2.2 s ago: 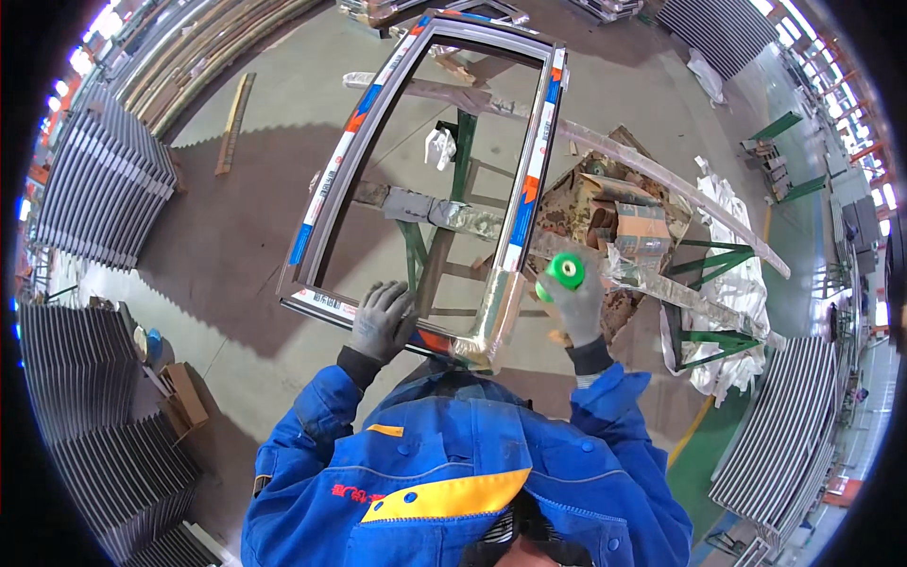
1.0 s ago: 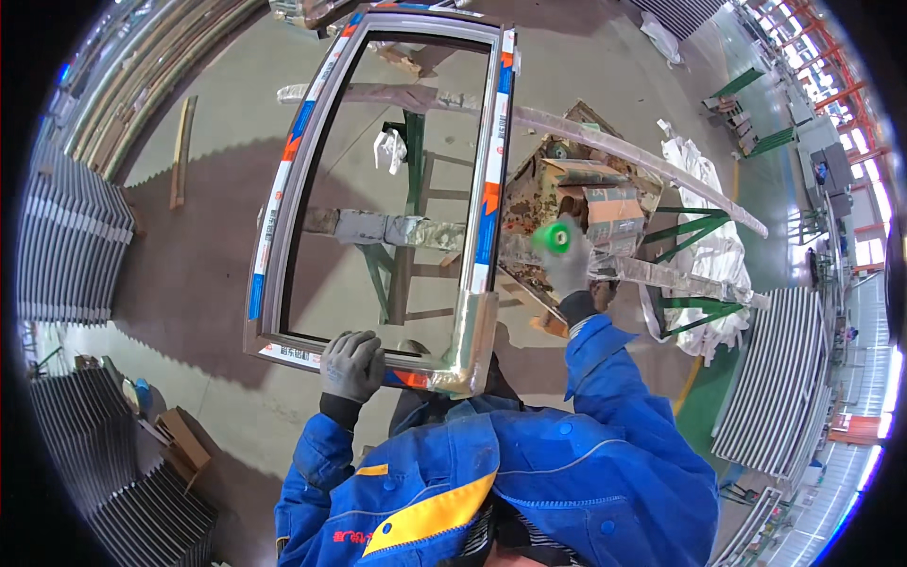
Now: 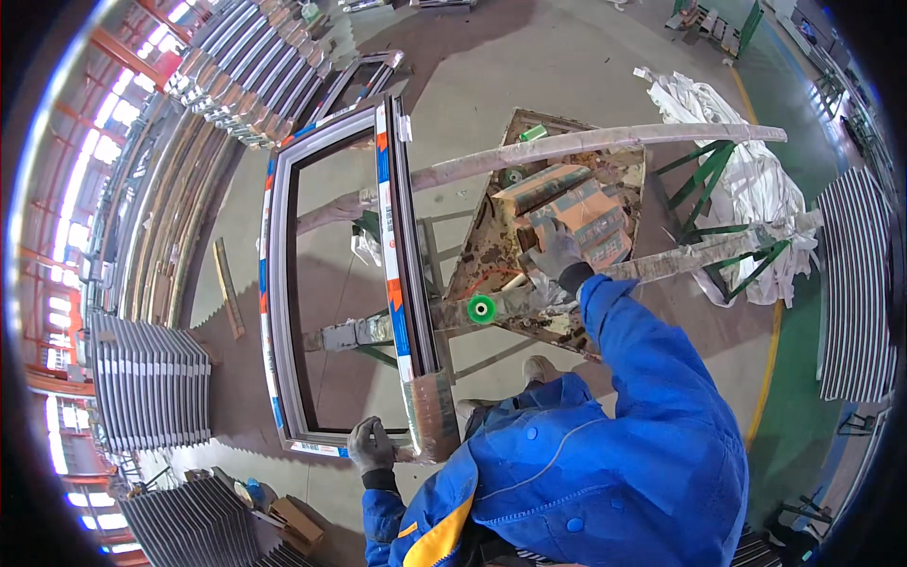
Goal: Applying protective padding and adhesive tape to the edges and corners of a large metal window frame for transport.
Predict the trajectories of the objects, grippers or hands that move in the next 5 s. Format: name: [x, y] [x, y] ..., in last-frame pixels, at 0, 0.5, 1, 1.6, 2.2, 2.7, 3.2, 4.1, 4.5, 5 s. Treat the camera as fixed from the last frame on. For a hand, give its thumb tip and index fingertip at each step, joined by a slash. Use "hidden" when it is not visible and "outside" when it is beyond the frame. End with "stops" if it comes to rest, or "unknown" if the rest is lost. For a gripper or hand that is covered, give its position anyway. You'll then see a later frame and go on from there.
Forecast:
brown cardboard sheet with green print: [581, 224] [585, 212] [591, 205] [575, 210] [569, 220] [575, 213] [577, 215] [363, 321] [307, 514] [321, 527]
left hand: [377, 425]/[376, 422] [376, 427]/[376, 425] [376, 428]/[376, 425] [375, 429]/[375, 426] [373, 425]/[372, 422] outside/[376, 445] outside/[396, 451] [427, 430]/[382, 380] [355, 510]/[348, 496] [356, 520]/[352, 496]
right hand: [531, 255]/[545, 216] [559, 237]/[563, 208] [572, 216]/[573, 201] [536, 235]/[526, 216] [579, 240]/[582, 241] [573, 217]/[566, 226] [575, 221]/[572, 220] [463, 347]/[461, 334] [385, 516]/[356, 514] [379, 528]/[345, 515]

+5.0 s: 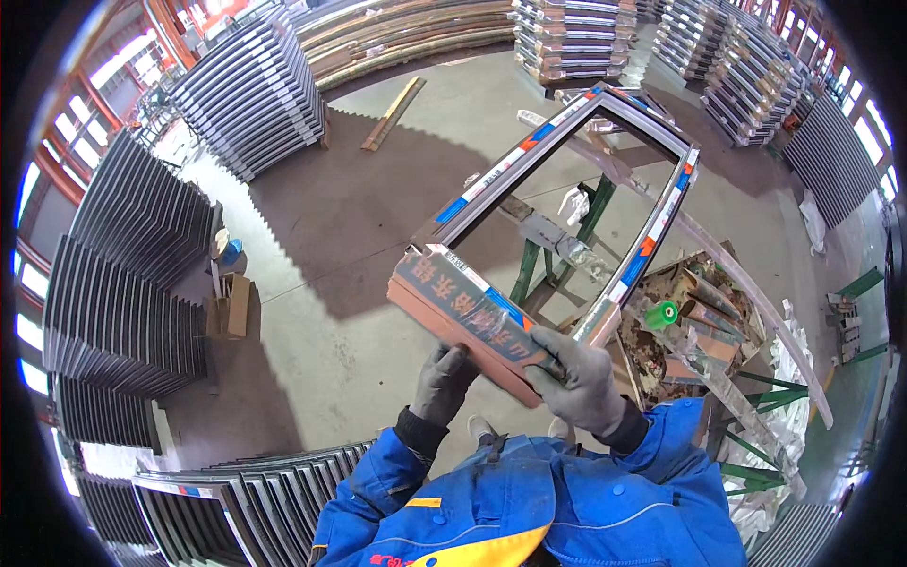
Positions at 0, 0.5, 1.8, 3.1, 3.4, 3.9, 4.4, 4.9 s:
brown cardboard sheet with green print: [471, 320] [586, 314] hidden [485, 417] [487, 415] [507, 425] [569, 414] [649, 450]
left hand: [454, 354]/[461, 332] [593, 346]/[568, 303] unknown
right hand: [537, 374]/[537, 332] [633, 369]/[636, 332] [665, 405]/[666, 405] [656, 414]/[659, 412] [657, 413]/[662, 412] [643, 416]/[645, 416] [648, 405]/[647, 397] [702, 406]/[700, 395]

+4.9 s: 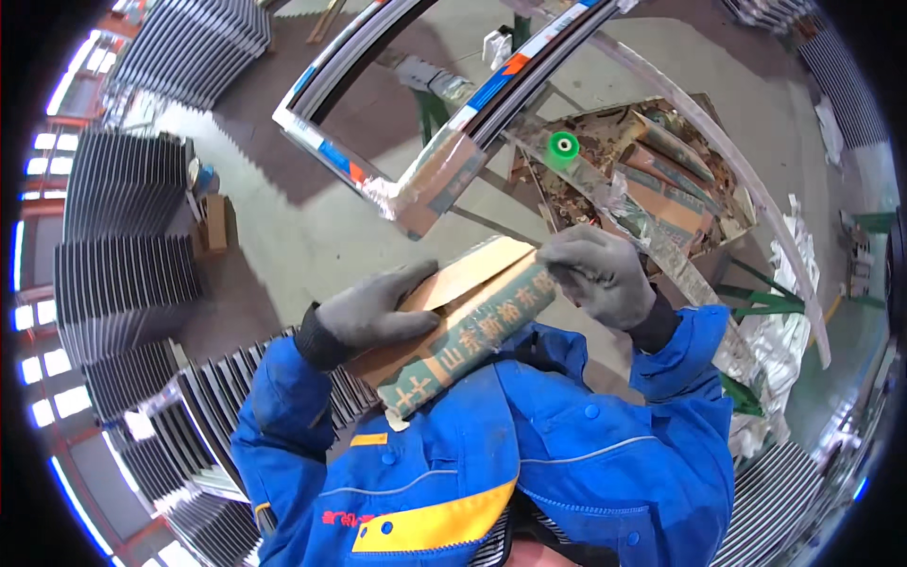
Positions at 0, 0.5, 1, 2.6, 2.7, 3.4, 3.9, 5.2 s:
brown cardboard sheet with green print: [456, 323] [451, 361] [457, 366] [353, 210] [347, 212] [313, 268] [256, 326] [213, 328]
left hand: [432, 319]/[427, 265] [453, 344]/[452, 293] [445, 357]/[455, 293] [351, 280]/[337, 247] [344, 283]/[333, 253] [266, 297]/[251, 276] [227, 334]/[218, 300] [244, 357]/[229, 352]
right hand: [557, 272]/[543, 254] [524, 336]/[497, 321] [527, 353]/[516, 337] [397, 250]/[433, 156] [400, 247]/[432, 156] [387, 238]/[369, 214] [266, 297]/[257, 281] [231, 245]/[229, 209]

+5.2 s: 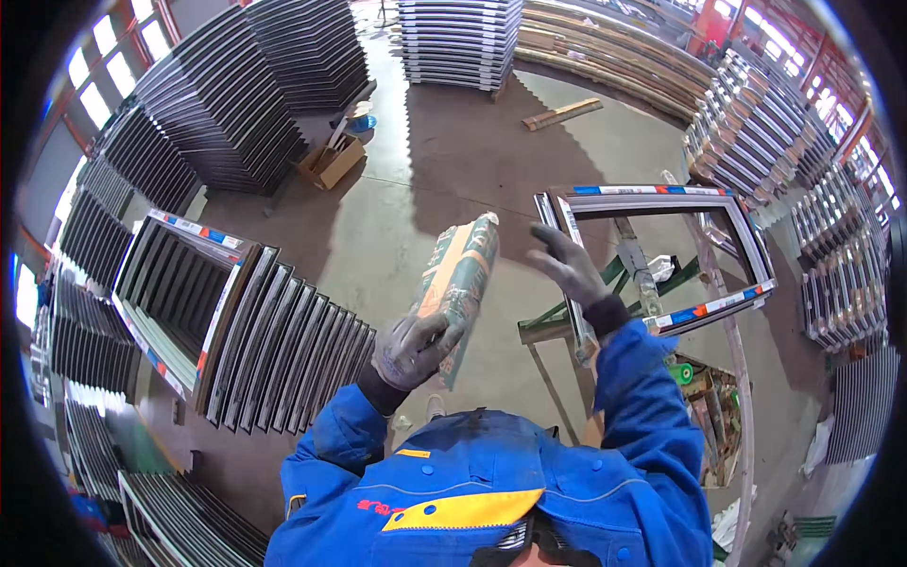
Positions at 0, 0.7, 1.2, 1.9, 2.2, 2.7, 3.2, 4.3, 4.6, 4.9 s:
brown cardboard sheet with green print: [453, 291] [514, 320] [471, 318] [493, 321] [507, 343] [509, 341] [523, 332] [577, 362] [599, 364] [570, 336]
torn cardboard piece with green stripes: hidden hidden hidden hidden hidden hidden hidden [632, 373] [647, 388] [667, 391]
left hand: [448, 338]/[459, 326] [452, 321]/[465, 257] [483, 279]/[486, 270] [477, 308]/[482, 298] [450, 315]/[454, 306] [412, 318]/[418, 312] [422, 337]/[430, 322] [436, 336]/[467, 311] [442, 335]/[470, 310] [429, 276]/[434, 266]
right hand: [534, 261]/[537, 231] [494, 296]/[487, 289] [510, 283]/[515, 278] [520, 302]/[517, 300] [531, 323]/[530, 317] [595, 335]/[594, 328] [615, 332]/[611, 323] [694, 361]/[688, 348] [706, 377]/[703, 362] [719, 392]/[718, 382]

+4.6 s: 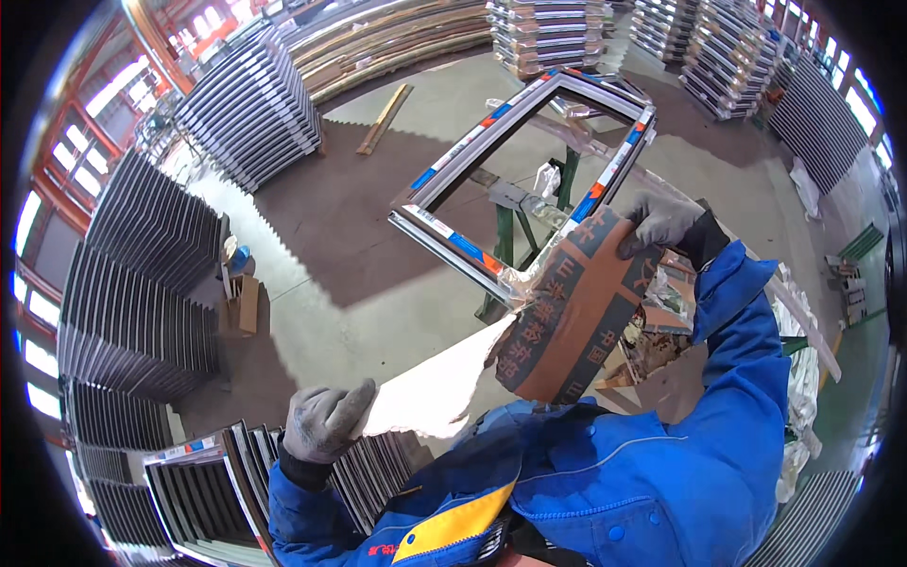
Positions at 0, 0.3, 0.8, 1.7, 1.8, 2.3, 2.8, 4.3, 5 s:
brown cardboard sheet with green print: [503, 337] [457, 336] [464, 319] [461, 362] [458, 359] [417, 352] [345, 340] [390, 354] [371, 314]
torn cardboard piece with green stripes: [578, 309] [603, 294] [585, 315] [548, 334] [546, 341] [531, 351] [621, 272] [602, 173] [601, 169]
left hand: [364, 414]/[362, 383] [318, 381]/[316, 370] [381, 347]/[368, 298] [494, 395]/[506, 362] [492, 397]/[489, 368] [467, 394]/[441, 387] [322, 331]/[338, 331] [350, 339]/[359, 319] [303, 277]/[328, 272]
right hand: [626, 256]/[612, 244] [653, 255]/[646, 245] [628, 265]/[611, 253] [607, 273]/[585, 265] [599, 280]/[583, 269] [593, 301]/[579, 287] [684, 249]/[678, 242] [599, 205]/[598, 203] [474, 304]/[471, 260]

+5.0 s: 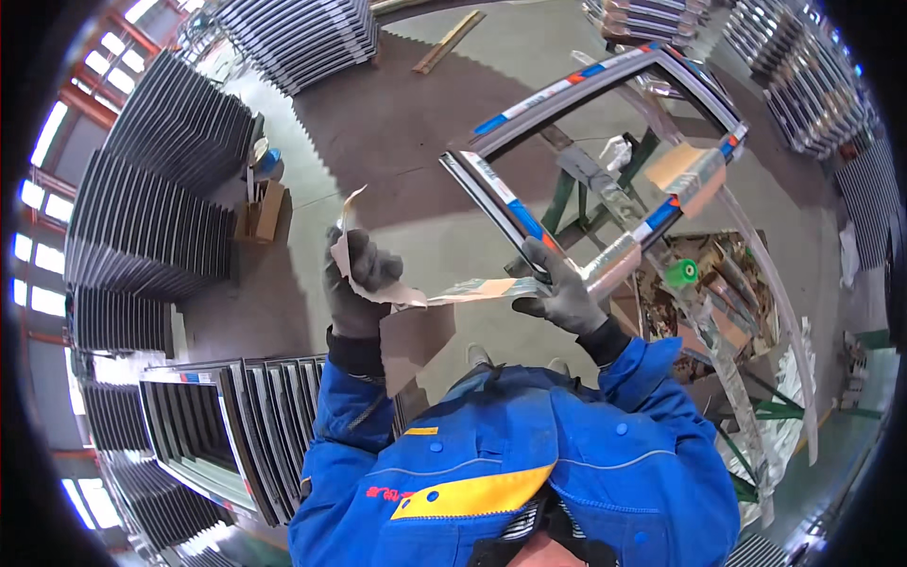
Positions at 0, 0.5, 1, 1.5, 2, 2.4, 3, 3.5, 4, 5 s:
brown cardboard sheet with green print: [404, 293] [373, 280] [387, 235] [461, 164] [479, 174] [483, 169] [494, 153] [498, 166] [483, 155] [476, 156]
left hand: [327, 244]/[360, 242] [315, 230]/[341, 220] [338, 222]/[372, 222] [435, 191]/[436, 174] [463, 170]/[467, 153] [468, 177]/[461, 161] [486, 138]/[496, 140] [499, 147]/[504, 144] [486, 144]/[495, 142] [487, 140]/[502, 157]
right hand: [522, 297]/[530, 244] [465, 250]/[450, 231] [436, 171]/[414, 153] [501, 160]/[487, 141] [520, 170]/[513, 150] [495, 157]/[496, 159] [500, 143]/[503, 149] [506, 166]/[522, 165] [489, 160]/[512, 145] [471, 143]/[499, 125]

